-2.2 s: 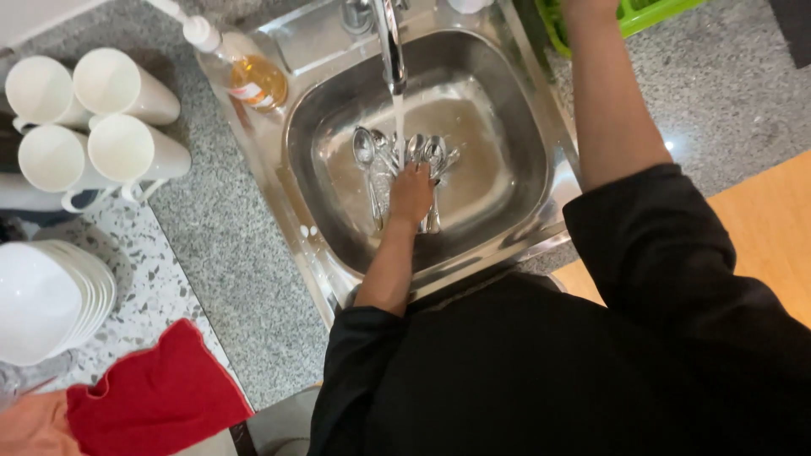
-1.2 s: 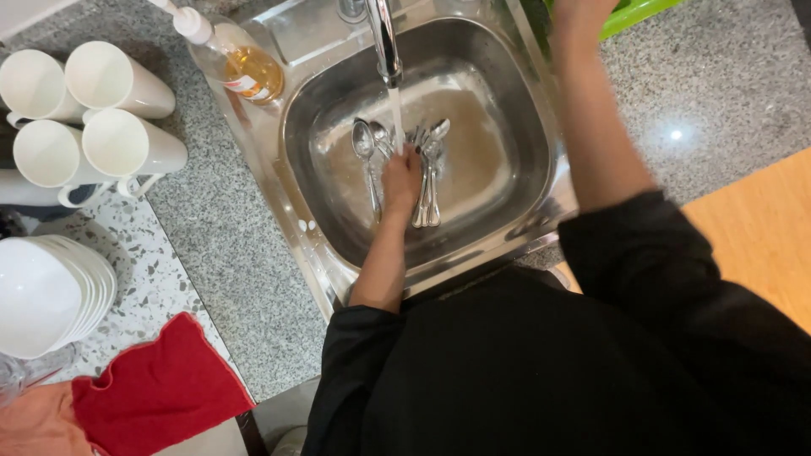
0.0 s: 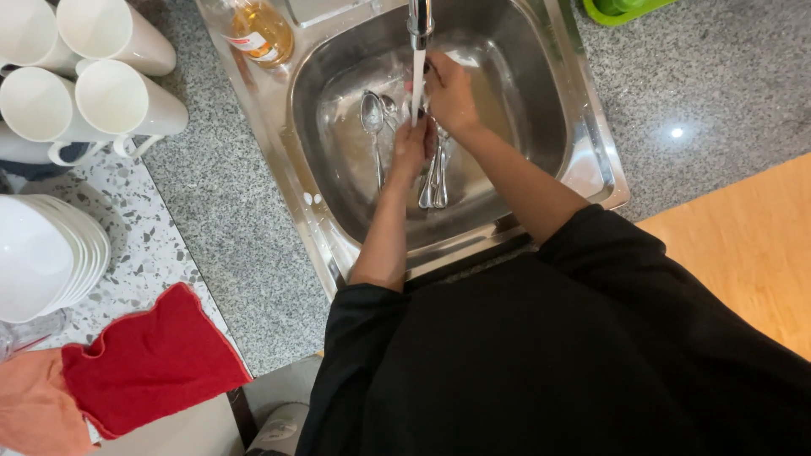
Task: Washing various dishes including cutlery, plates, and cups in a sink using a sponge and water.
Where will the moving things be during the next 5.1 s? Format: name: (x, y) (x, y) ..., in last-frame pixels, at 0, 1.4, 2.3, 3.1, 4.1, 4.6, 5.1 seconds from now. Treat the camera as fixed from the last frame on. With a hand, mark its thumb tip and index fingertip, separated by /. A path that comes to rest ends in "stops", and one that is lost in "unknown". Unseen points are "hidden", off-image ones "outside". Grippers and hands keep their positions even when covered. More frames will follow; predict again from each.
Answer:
bunch of metal spoons: (428, 133) (432, 151) (414, 128) (419, 134) (422, 132) (425, 137) (418, 140)
left hand: (423, 116)/(432, 126) (455, 159)/(417, 139) (431, 121)/(425, 114) (458, 125)/(433, 119) (423, 148)/(433, 130) (444, 130)/(439, 136) (446, 122)/(434, 122)
right hand: (427, 72)/(413, 63) (415, 121)/(413, 119) (413, 103)/(401, 89) (419, 106)/(417, 100) (400, 93)/(409, 85) (434, 93)/(436, 92) (404, 124)/(415, 101)

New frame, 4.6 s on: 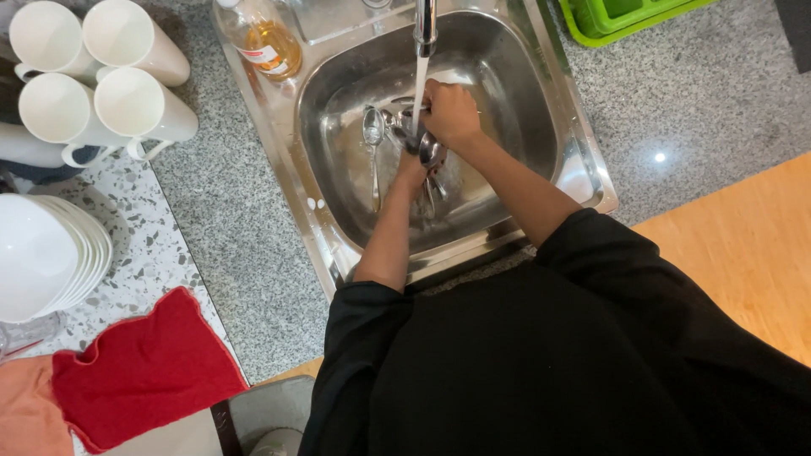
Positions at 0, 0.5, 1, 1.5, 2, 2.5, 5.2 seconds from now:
small bunch of metal spoons: (375, 142) (375, 142) (375, 142) (375, 142) (375, 142) (375, 142) (418, 143)
left hand: (441, 143)/(437, 149) (443, 135)/(432, 136) (459, 161)/(446, 146) (455, 165)/(434, 145) (428, 137)/(428, 140) (414, 121)/(427, 128) (412, 151)/(401, 136)
right hand: (431, 109)/(434, 107) (404, 137)/(414, 115) (420, 128)/(429, 111) (428, 119)/(421, 117) (426, 93)/(427, 94) (416, 137)/(427, 127) unknown

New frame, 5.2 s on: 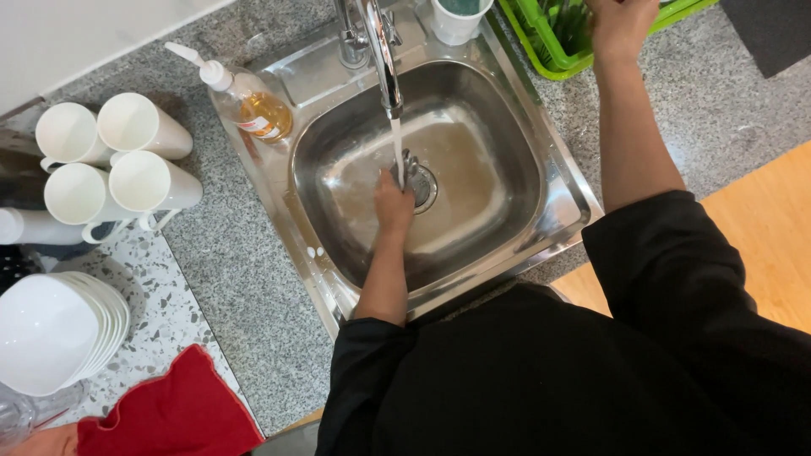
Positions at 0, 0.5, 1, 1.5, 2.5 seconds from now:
left hand: (403, 187)/(392, 174) (418, 184)/(414, 175) (426, 182)/(418, 173) (429, 179)/(425, 173) (418, 166)/(416, 162)

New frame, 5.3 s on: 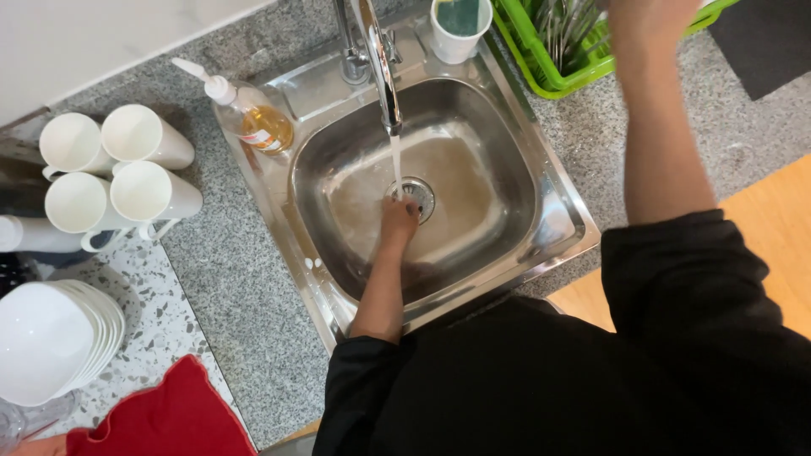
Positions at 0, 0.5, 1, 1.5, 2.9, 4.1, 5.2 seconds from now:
left hand: (413, 207)/(411, 209) (415, 205)/(419, 206) (415, 206)/(417, 205) (406, 197)/(402, 200) (385, 196)/(385, 199) (378, 267)/(377, 270) (106, 348)/(143, 325)

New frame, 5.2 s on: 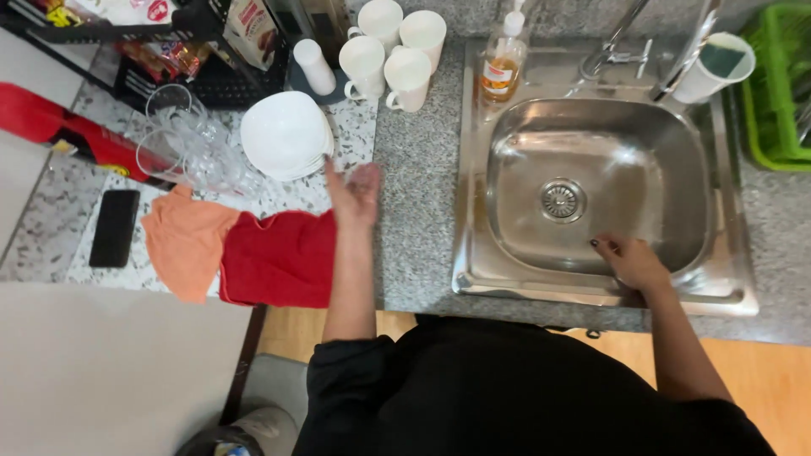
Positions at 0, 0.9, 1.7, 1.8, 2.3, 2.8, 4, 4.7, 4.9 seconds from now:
stack of white bowls: (286, 134) (289, 131) (370, 176) (386, 182) (554, 187) (558, 220) (574, 211) (564, 211) (564, 211)
white cup with sponge: (716, 65) (716, 65) (716, 65) (716, 65) (716, 65) (716, 65) (630, 176) (629, 196) (616, 199)
left hand: (330, 159)/(342, 167) (307, 161)/(291, 164) (375, 201)/(359, 193) (390, 206)/(370, 198) (559, 204)/(532, 190) (562, 232)/(537, 220) (574, 207)/(550, 176) (591, 249)/(584, 228) (590, 245)/(582, 227)
right hand: (598, 245)/(597, 242) (571, 228)/(573, 226) (387, 155)/(402, 136) (406, 169)/(421, 143) (579, 192)/(599, 172) (586, 225)/(581, 224) (641, 195)/(640, 199) (633, 177)/(631, 176) (619, 180)/(619, 179)

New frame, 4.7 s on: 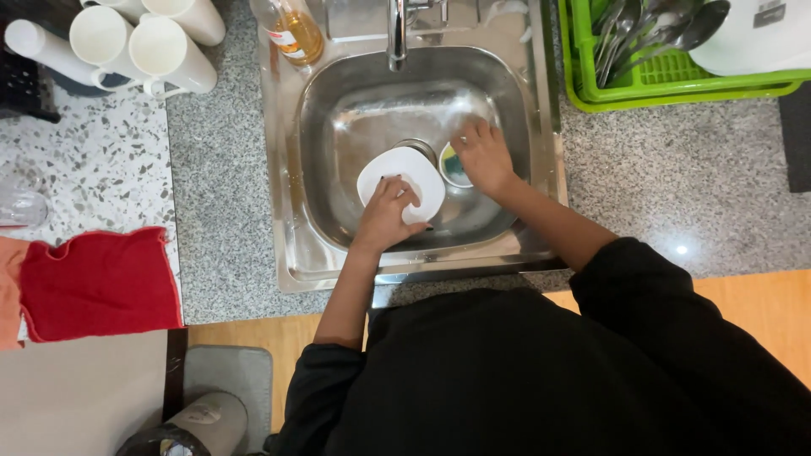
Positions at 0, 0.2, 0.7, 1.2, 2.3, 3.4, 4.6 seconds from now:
orange cloth: (10, 289) (10, 289) (10, 289) (10, 289) (274, 231) (532, 15) (325, 195)
left hand: (426, 227)/(415, 207) (423, 224)/(413, 206) (354, 197)/(352, 194) (44, 308)/(24, 306) (231, 282)/(228, 273) (359, 219)/(356, 199) (299, 191)/(277, 167)
right hand: (459, 144)/(458, 142) (455, 145)/(456, 144) (458, 164)/(457, 150) (382, 204)/(370, 199) (277, 233)/(259, 222) (483, 16)/outside (328, 164)/(309, 166)

